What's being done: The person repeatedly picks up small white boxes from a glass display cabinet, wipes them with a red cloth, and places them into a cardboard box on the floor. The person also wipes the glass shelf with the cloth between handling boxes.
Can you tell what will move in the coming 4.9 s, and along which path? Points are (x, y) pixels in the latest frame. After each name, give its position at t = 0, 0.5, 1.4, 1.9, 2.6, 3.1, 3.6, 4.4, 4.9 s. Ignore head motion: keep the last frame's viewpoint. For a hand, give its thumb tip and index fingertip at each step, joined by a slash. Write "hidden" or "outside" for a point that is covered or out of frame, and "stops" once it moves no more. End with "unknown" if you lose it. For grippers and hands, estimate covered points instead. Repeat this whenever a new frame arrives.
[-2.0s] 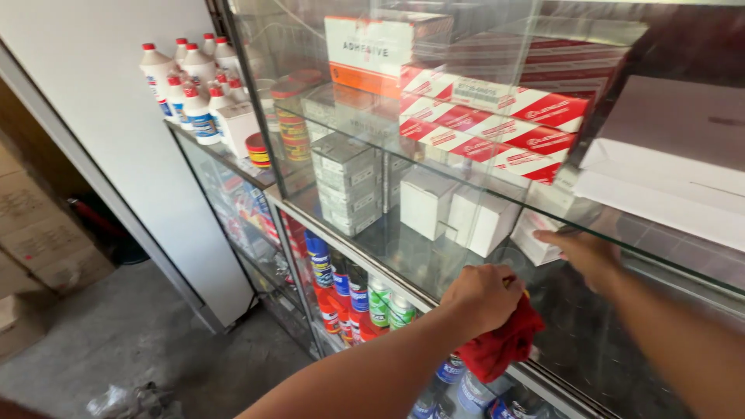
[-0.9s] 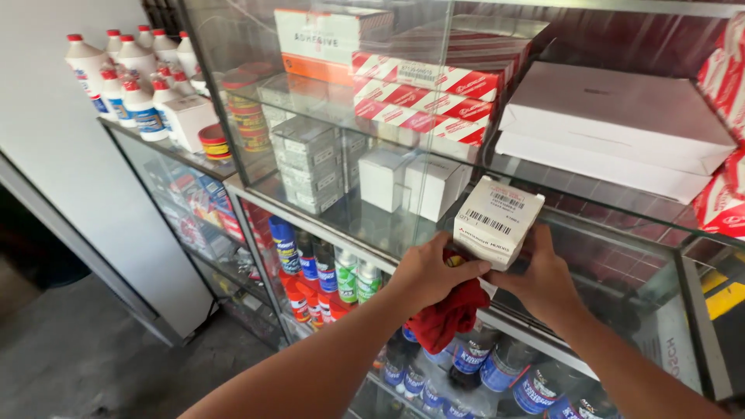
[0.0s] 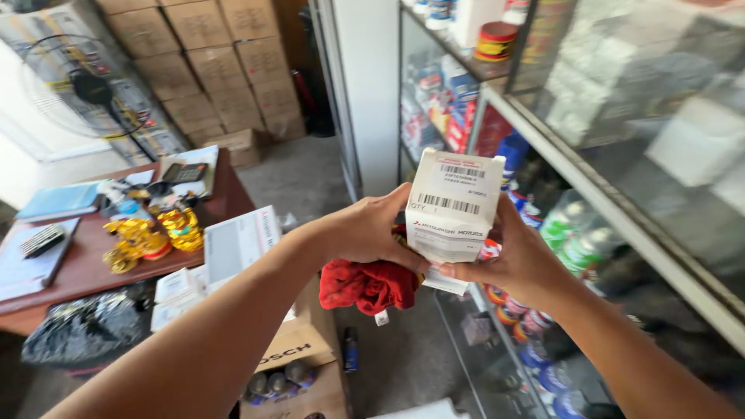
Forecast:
red cloth: (368, 285) (262, 289) (135, 327) (147, 326) (192, 344) (203, 336) (185, 304) (421, 223) (658, 287)
small Mitsubishi parts box with barcode label: (452, 207) (304, 226) (174, 272) (173, 279) (168, 315) (182, 309) (174, 274) hidden hidden
small Mitsubishi parts box with barcode label: (446, 279) (318, 269) (227, 281) (195, 286) (198, 286) (209, 292) (199, 272) hidden hidden
left hand: (422, 275)/(431, 193) (297, 265)/(294, 220) (164, 299)/(151, 265) (168, 297)/(145, 280) (188, 319)/(152, 329) (202, 315)/(207, 316) (185, 280)/(194, 285) (442, 172)/(451, 192) (717, 235)/(708, 201)
right hand: (448, 273)/(467, 202) (314, 265)/(319, 214) (184, 294)/(187, 261) (203, 296)/(202, 260) (204, 298)/(207, 270) (209, 305)/(233, 283) (203, 275)/(203, 296) (483, 216)/(483, 217) outside

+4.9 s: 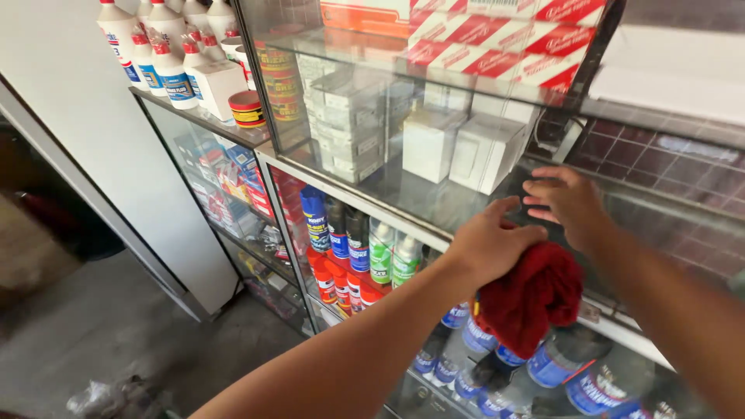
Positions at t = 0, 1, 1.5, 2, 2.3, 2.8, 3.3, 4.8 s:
red cloth: (530, 297) (519, 224) (531, 224) (544, 239) (536, 242) (569, 270) (563, 281) (561, 258)
small white box with barcode on top: (487, 152) (488, 144) (492, 147) (498, 158) (505, 165) (538, 178) (575, 193) outside
tall plain white box: hidden hidden hidden hidden hidden hidden (537, 159) (518, 178)
left hand: (543, 237)/(513, 201) (507, 180)/(466, 165) (520, 179)/(468, 168) (530, 189)/(469, 179) (523, 196)/(466, 181) (555, 218)/(483, 199) (562, 221)/(509, 196) (538, 211)/(504, 192)
right hand: (531, 188)/(534, 176) (537, 123)/(523, 133) (540, 114)/(522, 132) (560, 129)/(544, 147) (548, 164)/(545, 164) (546, 203)/(561, 188) (575, 210)/(567, 195) (510, 171)/(537, 158)

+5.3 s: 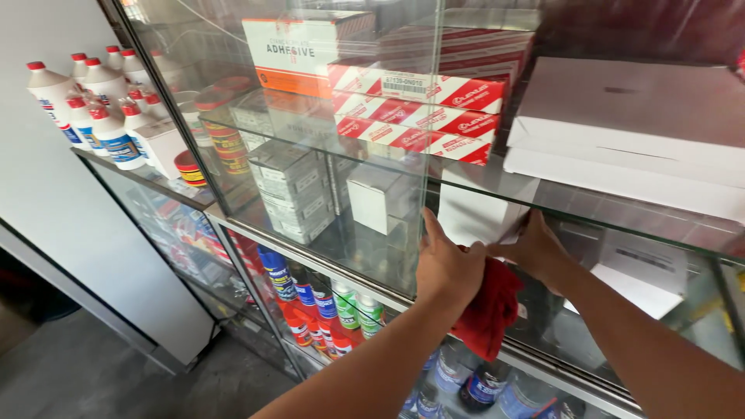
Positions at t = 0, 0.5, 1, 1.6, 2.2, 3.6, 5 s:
red cloth: (489, 308) (483, 314) (476, 327) (479, 328) (514, 333) (515, 337) (432, 356)
small white box with barcode on top: (631, 275) (631, 275) (631, 275) (631, 275) (631, 275) (631, 275) (477, 273)
tall plain white box: (480, 209) (505, 233) (552, 272) (581, 286) (569, 268) (709, 340) (561, 336)
left hand: (478, 246)/(417, 210) (483, 254)/(446, 220) (473, 261)/(481, 242) (476, 265)/(491, 265) (491, 284)/(508, 291) (559, 276)/(544, 275) (473, 297)/(426, 228)
right hand: (484, 248)/(514, 219) (508, 290)/(532, 239) (548, 330)/(572, 256) (551, 324)/(612, 271) (539, 319)/(599, 282) (663, 378)/(729, 308) (539, 386)/(583, 299)

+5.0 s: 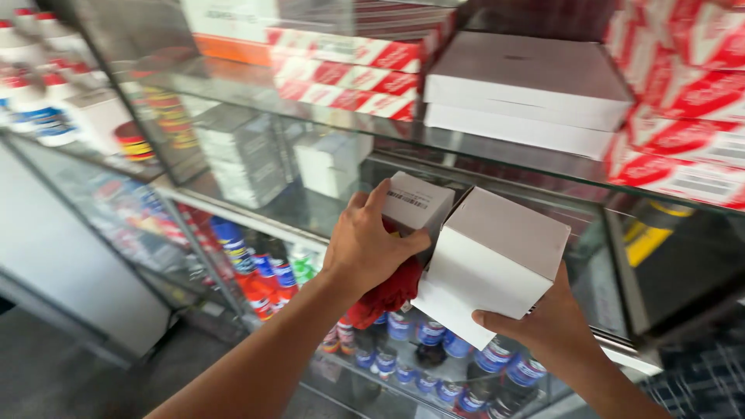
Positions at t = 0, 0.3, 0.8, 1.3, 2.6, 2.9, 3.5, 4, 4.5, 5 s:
red cloth: (387, 291) (326, 309) (214, 352) outside outside outside outside outside outside outside
small white box with barcode on top: (417, 207) (345, 226) (147, 273) outside outside outside outside outside outside outside
tall plain white box: (491, 265) (450, 271) (310, 274) (117, 312) outside outside outside outside outside outside
left hand: (423, 238)/(385, 181) (364, 255)/(334, 193) (224, 281)/(168, 240) (9, 385)/outside outside outside outside outside outside outside
right hand: (477, 313)/(521, 242) (440, 323)/(469, 245) (315, 323)/(331, 251) (135, 358)/(152, 271) outside outside outside outside outside outside

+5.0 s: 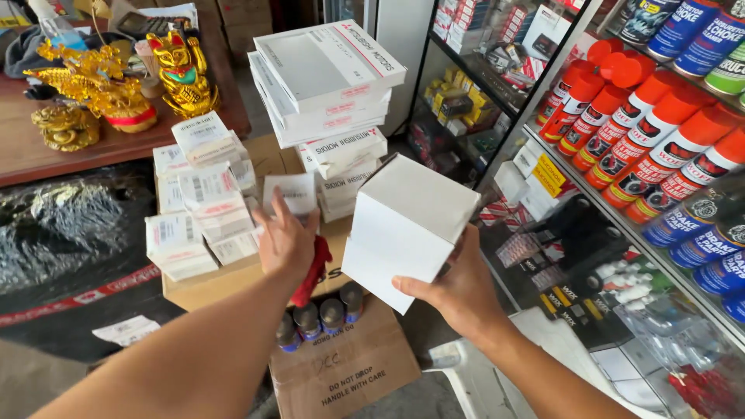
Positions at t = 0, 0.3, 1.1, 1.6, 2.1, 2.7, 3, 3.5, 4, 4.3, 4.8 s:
red cloth: (313, 268) (301, 298) (298, 262) (299, 236) (296, 234) (302, 241) (285, 241) (302, 260) (296, 271) (295, 269) (312, 196)
small white box with barcode on top: (291, 198) (301, 212) (318, 222) (314, 192) (314, 200) (310, 179) (318, 176) stops
tall plain white box: (407, 230) (357, 231) (383, 219) (386, 213) (374, 216) (367, 223) (358, 216) (343, 210) (326, 202) (322, 202) (328, 223)
left hand: (316, 210)/(275, 184) (317, 240)/(282, 195) (313, 232)/(300, 213) (316, 214)/(303, 197) (308, 220)/(300, 208) (307, 193)/(309, 192) (279, 192)/(280, 190) (315, 210)/(307, 212) (310, 224)/(305, 212) (307, 218)/(303, 198) (318, 144)/(311, 158)
right hand: (397, 280)/(436, 224) (358, 277)/(404, 232) (385, 262)/(418, 212) (386, 256)/(413, 211) (374, 259)/(403, 215) (367, 268)/(396, 225) (351, 260)/(393, 217) (334, 254)/(380, 217) (323, 248)/(373, 206) (318, 237)/(361, 206) (412, 184)/(428, 170)

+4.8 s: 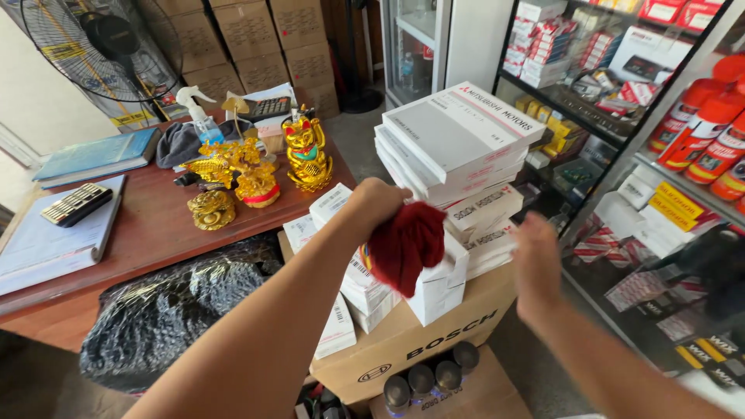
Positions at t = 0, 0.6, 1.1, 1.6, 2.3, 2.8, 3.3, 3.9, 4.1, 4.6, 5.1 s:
red cloth: (405, 246) (412, 202) (422, 207) (667, 246) outside outside outside outside outside hidden hidden
left hand: (412, 193)/(401, 206) (405, 148)/(430, 176) (414, 146)/(412, 171) (691, 221)/(633, 188) outside outside outside outside outside unknown
right hand: (516, 232)/(528, 215) (532, 138)/(505, 172) (548, 150)/(537, 174) (699, 201)/(648, 188) outside outside outside outside outside unknown

